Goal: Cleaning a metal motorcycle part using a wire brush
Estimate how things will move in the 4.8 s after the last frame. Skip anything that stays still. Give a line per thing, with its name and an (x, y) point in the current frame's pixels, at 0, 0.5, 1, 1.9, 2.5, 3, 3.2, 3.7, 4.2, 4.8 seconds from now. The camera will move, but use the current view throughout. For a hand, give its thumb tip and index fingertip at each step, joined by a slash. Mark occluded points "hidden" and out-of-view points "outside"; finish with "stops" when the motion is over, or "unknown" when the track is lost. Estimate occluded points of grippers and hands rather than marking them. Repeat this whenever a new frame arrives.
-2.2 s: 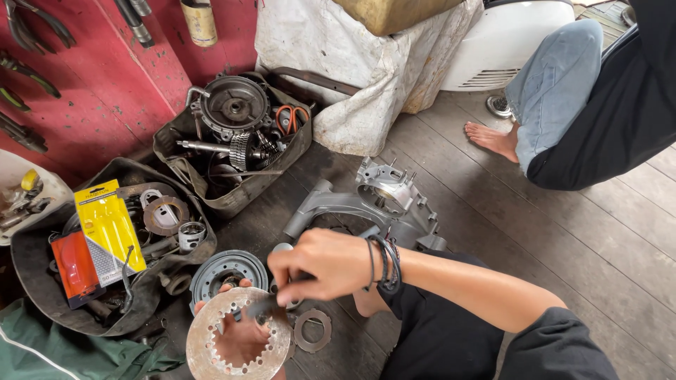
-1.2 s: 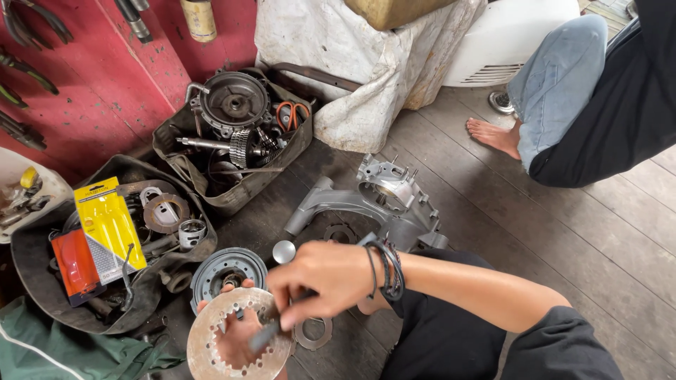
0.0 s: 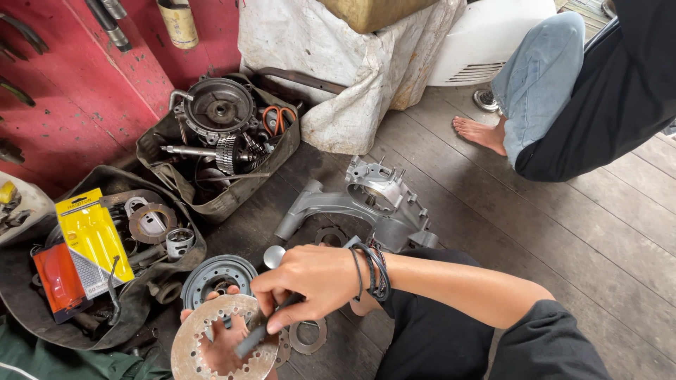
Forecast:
toothed metal clutch plate: (225, 342) (222, 344) (230, 350) (215, 373) (212, 369) (223, 353) (257, 349) (264, 360) (261, 357) outside
dark-handled wire brush: (266, 327) (250, 313) (255, 330) (297, 345) (295, 345) (281, 349) (267, 332) (258, 308) (264, 293) (249, 351)
left hand: (188, 332)/(188, 308) (196, 342)/(183, 321) outside outside/(177, 342) outside/(178, 335) outside/(199, 317) outside/(233, 313) outside/(257, 314) outside/(241, 302) outside/(243, 328)
right hand: (271, 328)/(270, 310) (258, 328)/(264, 312) (258, 335)/(265, 319) (287, 353)/(293, 341) (289, 355)/(296, 344) (283, 357)/(280, 347) (279, 340)/(279, 330) (267, 316)/(270, 306) (256, 314)/(264, 289) outside/(250, 332)

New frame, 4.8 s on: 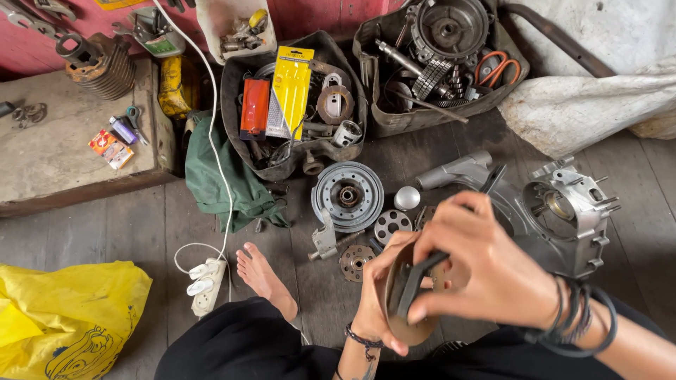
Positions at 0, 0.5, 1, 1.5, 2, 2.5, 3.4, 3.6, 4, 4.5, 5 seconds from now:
toothed metal clutch plate: (410, 293) (408, 291) (406, 283) (390, 266) (386, 274) (381, 269) (386, 267) (380, 265) (381, 269) (386, 269) (378, 266)
dark-handled wire brush: (423, 269) (422, 265) (423, 245) (410, 228) (393, 254) (380, 247) (391, 220) (395, 224) (409, 253) (389, 231) (395, 225)
left hand: (405, 348)/(426, 246) (404, 340)/(425, 246) (400, 331)/(419, 246) (378, 322)/(396, 221) (390, 321)/(400, 235) (372, 305)/(393, 237) (367, 303)/(385, 230) (360, 306)/(378, 219) (367, 310)/(388, 218) (373, 307)/(391, 226) (366, 315)/(385, 220)
right hand: (414, 310)/(427, 253) (412, 296)/(426, 249) (403, 273)/(423, 237) (425, 241)/(411, 203) (404, 263)/(391, 232) (388, 255)/(374, 232) (404, 231)/(389, 198) (404, 234)/(394, 209) (390, 257)/(389, 247) (393, 250)/(392, 248) (400, 235)/(397, 225)

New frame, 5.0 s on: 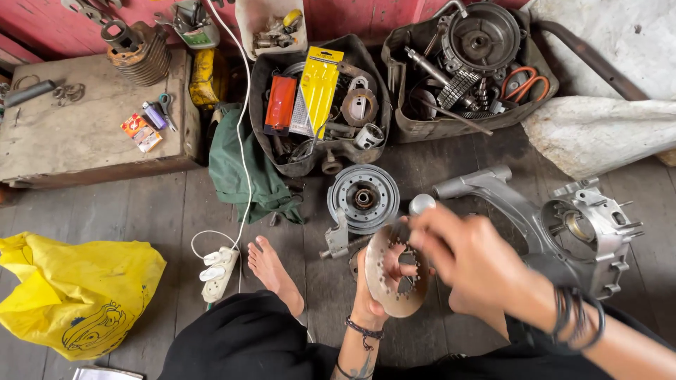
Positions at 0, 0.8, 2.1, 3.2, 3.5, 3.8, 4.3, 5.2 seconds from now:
toothed metal clutch plate: (396, 268) (373, 261) (389, 266) (381, 262) (382, 259) (380, 261) (388, 266) (393, 267)
dark-handled wire brush: (414, 230) (438, 254) (428, 295) (431, 297) (426, 284) (425, 274) (423, 293) (418, 308)
left hand: (383, 314)/(404, 224) (359, 319)/(365, 211) (369, 320)/(382, 211) (373, 318)/(368, 214) (377, 313)/(368, 212) (376, 315)/(370, 213) (375, 318)/(377, 216) (388, 298)/(386, 221)
right hand: (419, 241)/(416, 231) (427, 259)/(434, 254) (424, 335)/(403, 274) (418, 306)/(422, 289) (419, 289)/(425, 276) (417, 286)/(422, 272) (416, 301)/(418, 284) (408, 314)/(411, 298)

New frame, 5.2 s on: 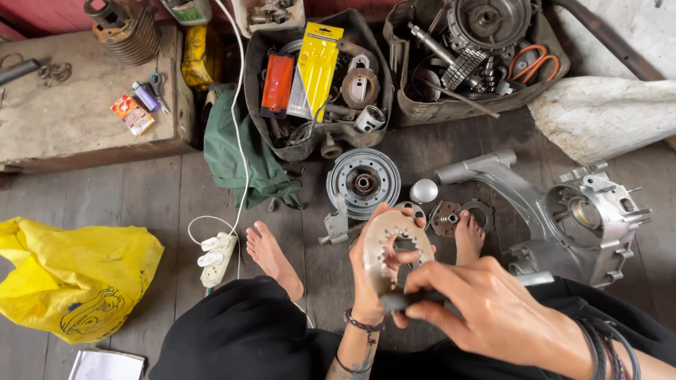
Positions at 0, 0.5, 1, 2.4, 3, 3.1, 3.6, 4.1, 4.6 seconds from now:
toothed metal clutch plate: (397, 256) (406, 257) (367, 252) (400, 283) (388, 274) (404, 281) (410, 280) (399, 275) (388, 268)
dark-handled wire brush: (423, 299) (407, 275) (422, 272) (433, 233) (432, 262) (431, 244) (433, 235) (436, 252) (443, 267)
left hand: (392, 289)/(391, 208) (414, 275)/(389, 205) (366, 309)/(346, 202) (427, 344)/(364, 246) (395, 338)/(370, 224) (402, 343)/(387, 226) (409, 339)/(390, 223) (402, 337)/(380, 222) (396, 332)/(379, 220)
right hand: (413, 305)/(416, 289) (406, 285)/(407, 268) (418, 270)/(428, 260) (443, 249)/(432, 220) (448, 269)/(430, 249) (449, 254)/(431, 233) (445, 250)/(430, 231) (452, 259)/(434, 243) (458, 275)/(442, 256)

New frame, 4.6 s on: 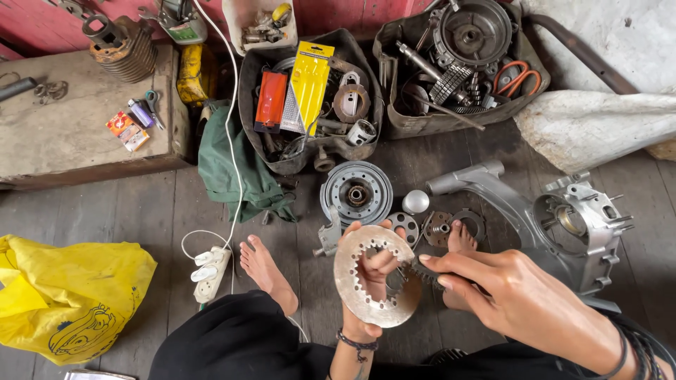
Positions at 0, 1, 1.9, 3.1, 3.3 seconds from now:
toothed metal clutch plate: (377, 275) (373, 283) (365, 273) (354, 284) (359, 286)
dark-handled wire brush: (431, 273) (435, 279) (417, 293) (443, 286) (447, 284)
left hand: (385, 339)/(368, 228) (347, 297)/(370, 228) (343, 269)/(353, 222) (338, 298)/(351, 227) (340, 324)/(347, 232)
right hand: (446, 281)/(430, 262) (437, 297)/(421, 282) (430, 296)/(409, 283) (430, 346)/(403, 334) (462, 296)/(446, 274)

